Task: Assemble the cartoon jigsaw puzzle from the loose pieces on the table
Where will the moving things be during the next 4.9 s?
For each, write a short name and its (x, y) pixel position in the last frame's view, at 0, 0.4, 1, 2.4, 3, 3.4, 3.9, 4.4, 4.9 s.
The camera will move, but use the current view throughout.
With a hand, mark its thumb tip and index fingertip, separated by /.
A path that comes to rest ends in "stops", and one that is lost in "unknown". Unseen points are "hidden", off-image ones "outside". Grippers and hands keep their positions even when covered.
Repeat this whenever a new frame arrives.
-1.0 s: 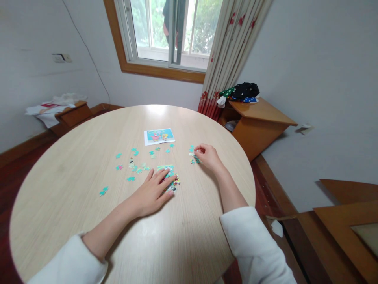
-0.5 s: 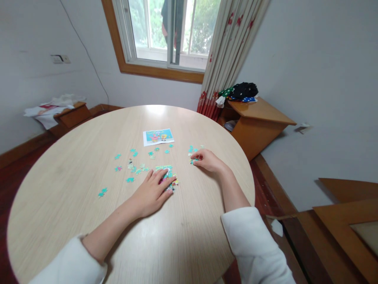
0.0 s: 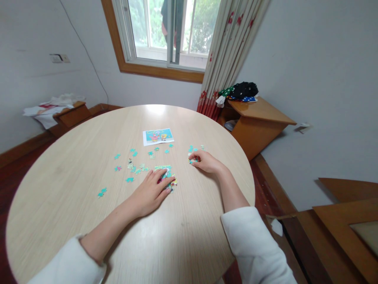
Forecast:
teal puzzle piece with dark and red markings: (191, 162) (191, 162) (189, 162) (176, 168) (177, 169) stops
left hand: (169, 189)/(174, 180) (169, 188)/(173, 179) (166, 183)/(170, 176) (165, 185)/(171, 178) (165, 184)/(171, 178) (165, 184)/(171, 178) (165, 184)/(170, 178) (163, 180)/(168, 175) (160, 176)/(163, 173)
right hand: (192, 164)/(188, 161) (190, 164)/(187, 161) (191, 164)/(188, 162) (176, 168)/(174, 166) (178, 167)/(173, 167) (181, 168)/(174, 168) (180, 169)/(175, 168) (204, 154)/(200, 153) (201, 163)/(200, 159)

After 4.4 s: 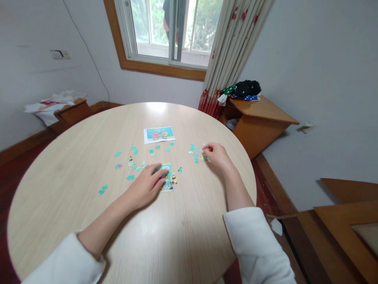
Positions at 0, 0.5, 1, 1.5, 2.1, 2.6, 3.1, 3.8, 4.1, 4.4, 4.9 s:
yellow cartoon puzzle piece: (203, 158) (202, 159) (203, 158) (202, 159) (196, 155) (186, 160) (184, 161) stops
right hand: (205, 152)/(201, 152) (202, 161)/(201, 158) (203, 161)/(202, 158) (201, 161)/(202, 159) (194, 156)/(193, 154) (187, 158)/(187, 158) (185, 160)/(185, 161) stops

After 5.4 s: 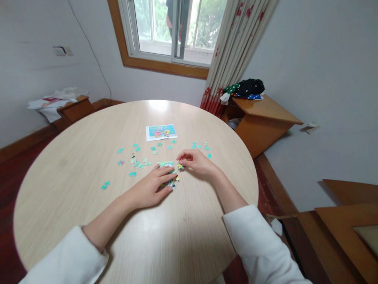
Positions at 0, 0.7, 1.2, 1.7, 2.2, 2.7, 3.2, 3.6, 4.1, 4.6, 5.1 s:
left hand: (171, 188)/(179, 178) (170, 184)/(180, 178) (171, 184)/(180, 178) (170, 183)/(179, 178) (170, 183)/(179, 178) (170, 183)/(179, 178) (170, 183)/(179, 179) (170, 183)/(179, 178) (169, 183)/(177, 178) (163, 172)/(168, 172) (159, 170)/(163, 171)
right hand: (178, 163)/(178, 163) (175, 171)/(172, 167) (176, 170)/(172, 164) (177, 169)/(171, 165) (176, 169)/(170, 165) (175, 170)/(171, 165) (175, 169)/(171, 165) (174, 170)/(171, 167) (177, 168)/(175, 164) (185, 157)/(184, 159) (188, 158)/(186, 157)

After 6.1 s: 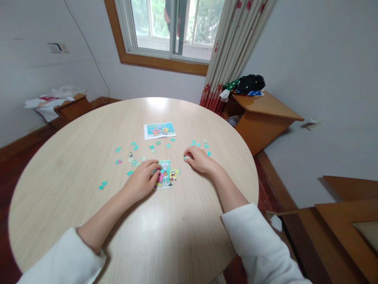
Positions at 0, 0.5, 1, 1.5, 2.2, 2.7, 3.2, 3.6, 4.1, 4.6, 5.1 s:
teal puzzle piece with dark and red markings: (186, 158) (185, 159) (186, 159) (186, 159) (182, 166) (180, 173) (178, 175) stops
left hand: (159, 170)/(162, 170) (158, 170)/(162, 170) (159, 170)/(163, 171) (158, 170)/(162, 171) (165, 182)/(174, 176) stops
right hand: (186, 160)/(184, 157) (187, 159)/(183, 159) (186, 161)/(184, 157) (186, 162)/(185, 159) (179, 162)/(180, 161) (177, 171)/(176, 171) (178, 174)/(175, 173) (178, 174)/(175, 174) (178, 174)/(176, 174) (180, 174)/(177, 173) (179, 172)/(179, 170)

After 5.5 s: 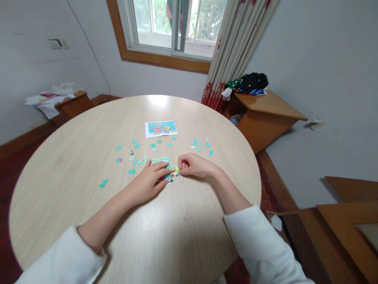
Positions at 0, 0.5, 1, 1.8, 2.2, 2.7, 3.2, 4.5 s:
left hand: (166, 179)/(173, 173) (166, 177)/(172, 172) (158, 168)/(162, 169) stops
right hand: (180, 174)/(182, 171) (187, 155)/(188, 155) (196, 156)/(195, 157) (196, 165)/(195, 162) (197, 163)/(197, 164) (198, 166)/(193, 161) (198, 167)/(196, 164) (193, 158)/(191, 157)

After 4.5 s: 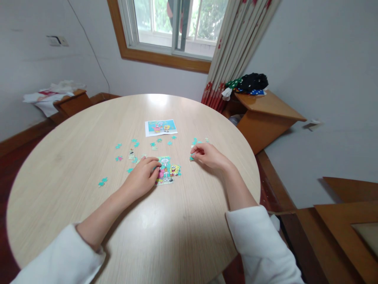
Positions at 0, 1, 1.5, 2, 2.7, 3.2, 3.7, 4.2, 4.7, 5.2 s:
teal puzzle piece: (192, 158) (176, 159) (173, 160) (174, 161) (177, 162) stops
left hand: (158, 168)/(163, 169) (159, 168)/(164, 169) (159, 168)/(164, 169) (159, 169)/(164, 168) (160, 168)/(164, 168) (164, 172)/(164, 168) (164, 172)/(164, 168) (163, 172)/(164, 168) (170, 182)/(177, 172) (170, 180)/(176, 169)
right hand: (193, 157)/(191, 156) (178, 156)/(174, 157) (175, 157)/(170, 159) (177, 157)/(171, 159) (179, 159)/(174, 161) (178, 161)/(174, 162) (178, 161)/(174, 162) (177, 160)/(174, 161) (178, 160)/(174, 161) (178, 164)/(174, 163)

